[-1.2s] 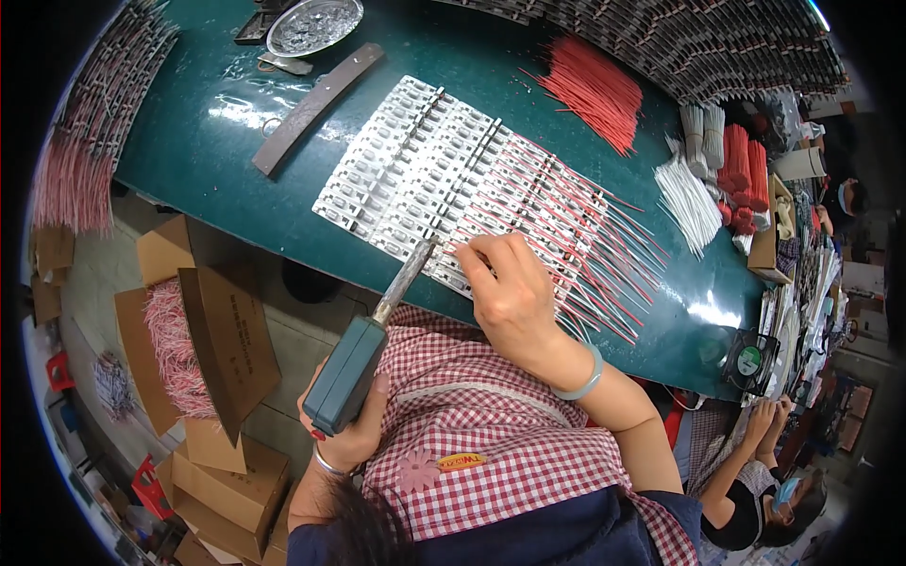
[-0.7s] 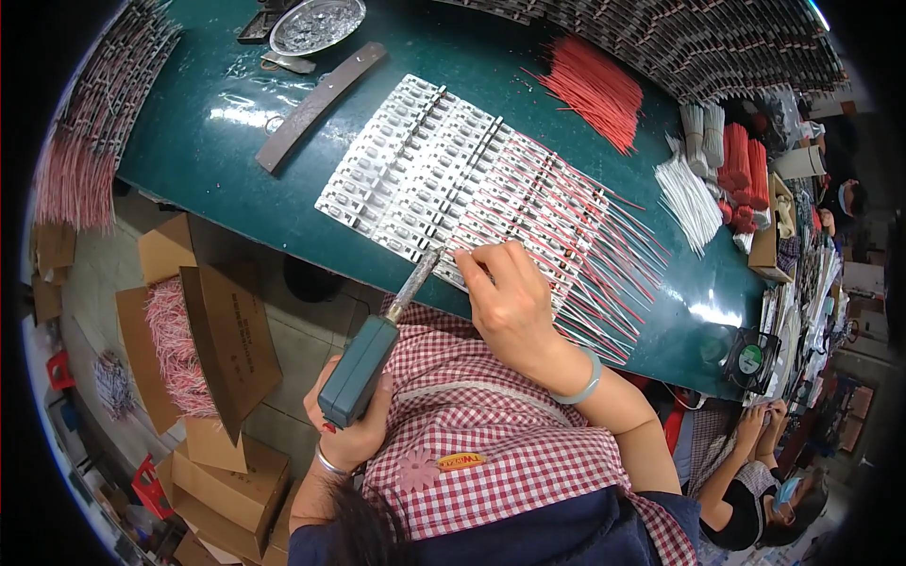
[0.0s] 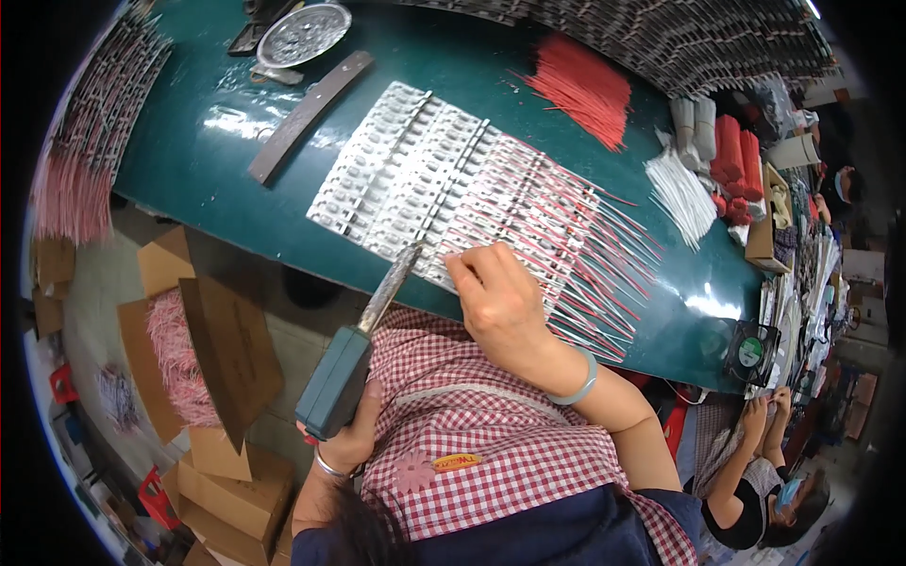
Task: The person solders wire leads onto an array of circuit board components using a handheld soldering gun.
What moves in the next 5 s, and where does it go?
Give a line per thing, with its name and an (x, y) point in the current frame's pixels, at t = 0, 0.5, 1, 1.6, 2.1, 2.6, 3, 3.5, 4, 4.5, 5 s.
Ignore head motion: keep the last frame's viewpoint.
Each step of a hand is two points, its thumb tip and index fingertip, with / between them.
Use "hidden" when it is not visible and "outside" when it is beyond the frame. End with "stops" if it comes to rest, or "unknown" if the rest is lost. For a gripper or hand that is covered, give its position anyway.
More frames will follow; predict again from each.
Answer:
dark green soldering gun: (344, 368) (326, 338) (321, 346) (312, 354) (342, 377) (362, 372) (344, 383) (297, 377) (323, 365) stops
small bunch of red wire leads: hidden hidden hidden (582, 109) (438, 275) (431, 273) (434, 272) (407, 265) (378, 243) (376, 244) (386, 238)
left hand: (372, 388)/(355, 361) (357, 362)/(339, 336) (348, 363)/(330, 340) (352, 377)/(318, 342) (370, 397)/(353, 375) (378, 396)/(367, 381) (370, 400)/(357, 386) (331, 390)/(308, 366) (345, 384)/(327, 369) (349, 387)/(335, 372) (346, 383)/(329, 366)
right hand: (463, 281)/(448, 261) (575, 126)/(577, 118) (554, 106)/(554, 103) (550, 128)/(546, 122) (457, 287)/(442, 276) (449, 291)/(443, 274) (451, 293)/(442, 272) (433, 280)/(415, 265) (398, 257)/(382, 243) (396, 265)/(386, 243) (409, 250)/(392, 234)

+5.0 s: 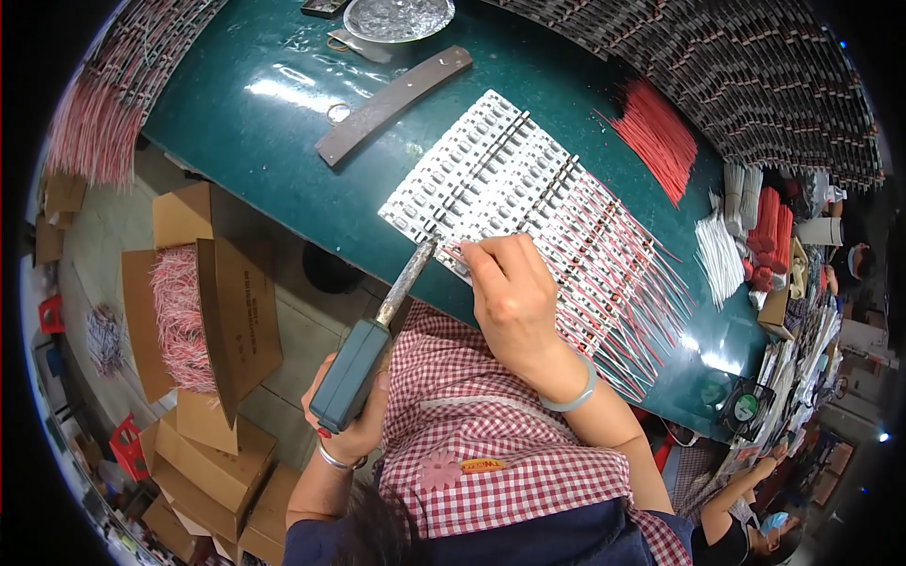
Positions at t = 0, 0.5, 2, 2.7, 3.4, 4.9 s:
dark green soldering gun: (358, 358) (369, 349) (372, 339) (165, 277) (262, 170) (348, 352)
small bunch of red wire leads: (459, 248) (455, 242) (462, 234) (467, 287) stops
left hand: (379, 380)/(366, 361) (386, 374)/(376, 358) (390, 365)/(381, 348) (231, 249)/(185, 218) (313, 199)/(275, 166) (377, 378)/(354, 341)
right hand: (477, 264)/(466, 245) (475, 261)/(463, 243) (480, 256)/(476, 233) (624, 188)/(627, 181) (639, 137)/(643, 138) (486, 263)/(475, 230)

